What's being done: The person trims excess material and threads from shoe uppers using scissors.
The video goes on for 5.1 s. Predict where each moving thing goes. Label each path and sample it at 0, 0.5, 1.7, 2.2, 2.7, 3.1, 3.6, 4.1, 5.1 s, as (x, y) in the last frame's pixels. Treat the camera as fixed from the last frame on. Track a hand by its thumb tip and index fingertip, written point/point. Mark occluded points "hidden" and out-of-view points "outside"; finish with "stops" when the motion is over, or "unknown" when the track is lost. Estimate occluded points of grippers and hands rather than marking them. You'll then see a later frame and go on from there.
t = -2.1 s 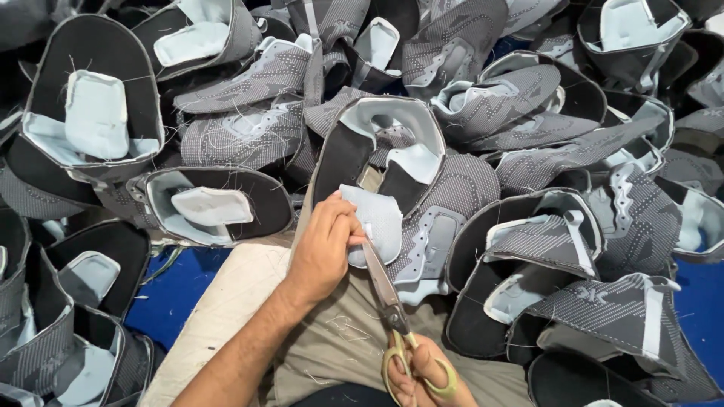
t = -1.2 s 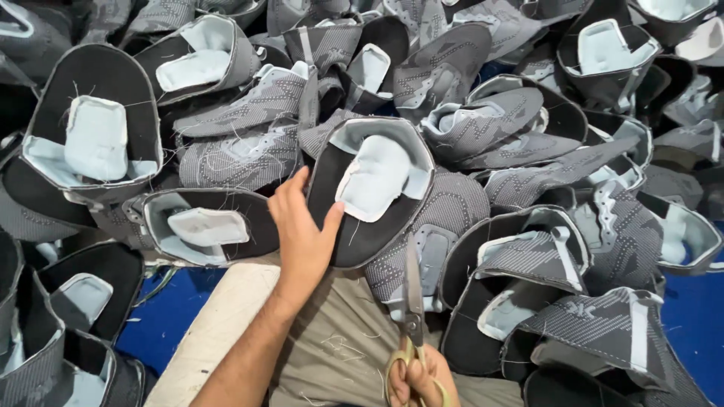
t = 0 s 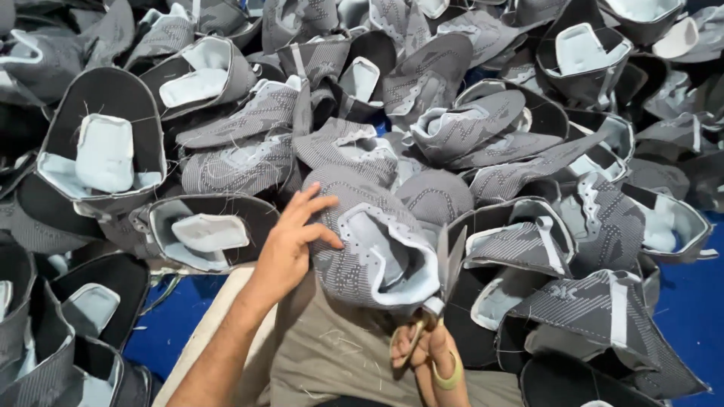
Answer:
scissors with yellow handles: (436, 305) (447, 312) (408, 314) (407, 312) (363, 305) (358, 300) (422, 312) (406, 311) (403, 322)
gray knit shoe upper: (371, 240) (374, 229) (355, 228) (361, 225) (361, 225) (361, 229) (322, 186) (345, 214) hidden
left hand: (307, 242)/(333, 239) (327, 227)/(323, 192) (337, 274)/(328, 246) (331, 246)/(323, 236) (305, 231)/(302, 232) (291, 225)/(288, 217) (290, 245)/(273, 242) (319, 265)/(312, 250) (130, 258)/(112, 202)
right hand: (447, 335)/(408, 328) (428, 345)/(421, 329) (389, 335)/(403, 340) (388, 341)/(400, 340) (381, 322)/(373, 352) (385, 330)/(355, 337) (376, 343)/(389, 338) (384, 337)/(390, 338) (382, 349)/(408, 353)

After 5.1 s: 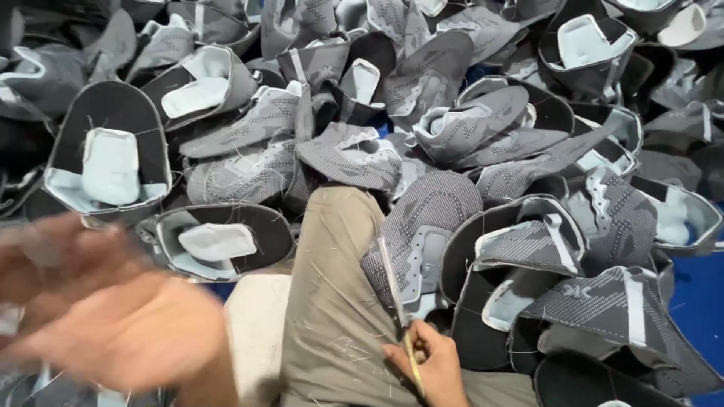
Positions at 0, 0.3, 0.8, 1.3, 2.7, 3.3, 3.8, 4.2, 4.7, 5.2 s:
scissors with yellow handles: (403, 322) (415, 311) (406, 314) (349, 287) (234, 245) (276, 217) (462, 330) (426, 349) (430, 339) (412, 321)
gray knit shoe upper: (351, 156) (354, 148) (338, 137) (118, 125) (127, 158) (141, 159) (416, 211) (418, 213) (415, 218) (413, 221)
left hand: (107, 276)/(88, 220) (326, 161)/(337, 146) (236, 145)/(225, 140) (145, 196)/(101, 172) (148, 230)/(134, 199) (135, 250)/(114, 222) (352, 267)/(373, 243) (382, 273)/(379, 247) (388, 248)/(381, 240) (371, 237)/(367, 237)
right hand: (384, 351)/(410, 353) (396, 329)/(399, 325) (387, 341)/(392, 337) (367, 322)/(340, 323) (252, 236)/(229, 281) (283, 219)/(276, 252) (438, 353)/(435, 360) (407, 379)/(416, 379) (441, 376)/(425, 388) (428, 345)/(413, 367)

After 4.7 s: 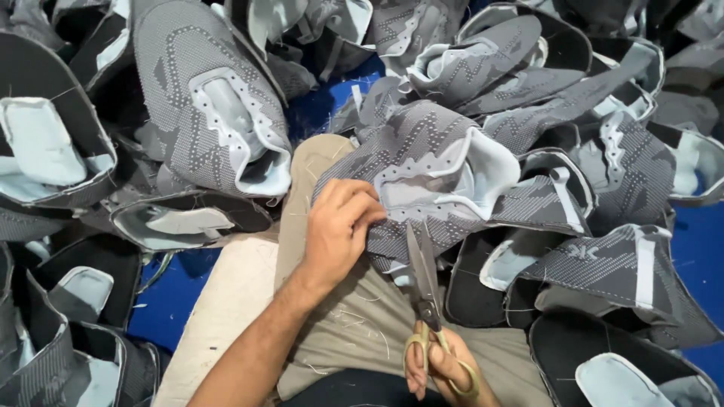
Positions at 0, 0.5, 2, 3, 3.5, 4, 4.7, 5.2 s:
scissors with yellow handles: (429, 310) (410, 292) (419, 296) (403, 280) (405, 287) (412, 303) (390, 289) (391, 283)
gray knit shoe upper: (416, 183) (414, 185) (421, 181) (417, 184) (407, 186) (415, 186) (384, 197) (393, 192)
left hand: (385, 217)/(377, 209) (365, 203)/(361, 204) (369, 198)/(358, 185) (367, 189)/(359, 184) (299, 172)/(300, 176) (374, 181)/(349, 139) (449, 167)/(459, 152) (346, 195)/(324, 159)
right hand: (439, 350)/(421, 356) (426, 319)/(410, 337) (447, 334)/(413, 341) (427, 310)/(403, 327) (421, 325)/(408, 335) (417, 345)/(408, 344) (407, 323)/(382, 321) (398, 325)/(377, 325)

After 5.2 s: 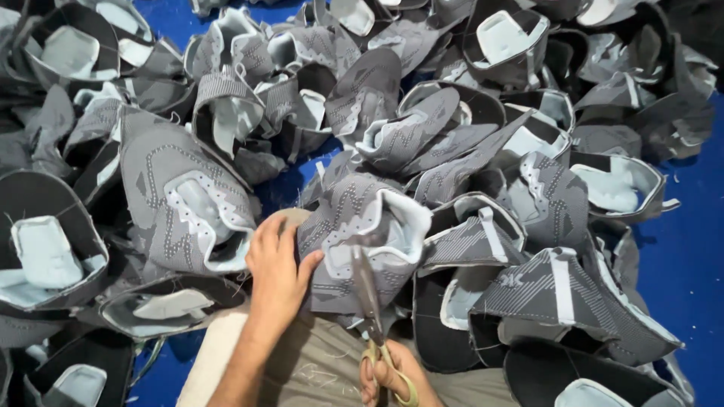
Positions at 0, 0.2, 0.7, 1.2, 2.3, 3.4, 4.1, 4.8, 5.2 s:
scissors with yellow handles: (374, 328) (420, 343) (416, 338) (384, 341) (382, 327) (390, 322) (346, 289) (328, 268) (382, 329)
gray knit shoe upper: (360, 243) (342, 205) (356, 243) (357, 245) (354, 246) (354, 246) (342, 233) (330, 225) (337, 234)
left hand: (319, 252)/(294, 224) (289, 246)/(272, 231) (346, 312)/(325, 289) (335, 263)/(330, 261) (332, 266)/(325, 251) (304, 246)/(277, 213) (280, 205)/(277, 210) (252, 208)/(256, 212) (291, 216)/(282, 204)
right hand: (384, 368)/(369, 373) (398, 384)/(393, 347) (401, 376)/(406, 369) (408, 371)/(397, 396) (416, 336)/(381, 367) (406, 346)/(394, 370) (367, 307)/(353, 338) (340, 282)/(338, 310) (385, 356)/(388, 376)

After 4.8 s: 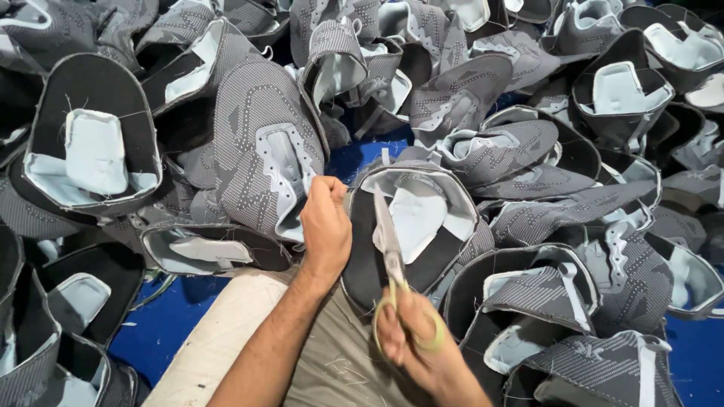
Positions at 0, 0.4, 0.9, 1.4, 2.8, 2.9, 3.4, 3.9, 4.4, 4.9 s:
scissors with yellow handles: (395, 271) (416, 343) (406, 347) (426, 338) (412, 318) (413, 327) (402, 350) (396, 349) (449, 366) (425, 370)
gray knit shoe upper: (409, 228) (416, 241) (397, 264) (387, 262) (388, 262) (391, 262) (388, 267) (388, 267) (408, 240) (395, 245)
left hand: (336, 184)/(336, 189) (375, 206)/(371, 191) (414, 276)/(411, 237) (400, 245)/(395, 243) (389, 245)/(383, 244) (382, 244)/(380, 245) (310, 214)/(283, 179) (188, 168)/(179, 144) (396, 232)/(394, 222) (372, 324)/(377, 283)
right hand: (406, 291)/(392, 317) (417, 373)/(408, 392) (400, 376)/(400, 400) (432, 368)/(419, 389) (442, 348)/(413, 370) (433, 355)/(415, 379) (413, 381)/(400, 398) (404, 380)/(393, 396) outside outside

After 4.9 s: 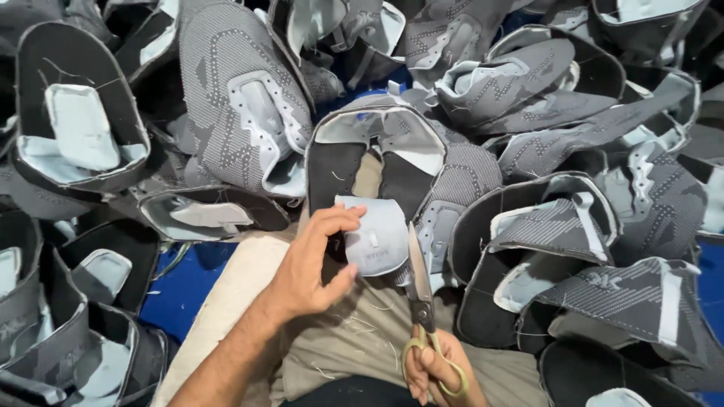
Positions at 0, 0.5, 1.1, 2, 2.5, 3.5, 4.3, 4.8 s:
scissors with yellow handles: (424, 314) (441, 330) (422, 309) (414, 321) (412, 314) (409, 290) (424, 287) (452, 285)
gray knit shoe upper: (373, 187) (377, 182) (380, 182) (376, 177) (378, 174) (378, 174) (377, 141) (379, 190)
left hand: (354, 267)/(352, 224) (378, 235)/(373, 228) (362, 233)/(362, 232) (364, 238)/(362, 235) (275, 194)/(268, 186) (368, 265)/(366, 252) (371, 205)/(363, 143) (324, 207)/(318, 187)
right hand: (426, 350)/(416, 357) (479, 369)/(437, 378) (451, 342)/(428, 359) (441, 356)/(428, 369) (433, 347)/(415, 355) (400, 317)/(401, 320) (411, 304)/(407, 317) (432, 308)/(429, 312)

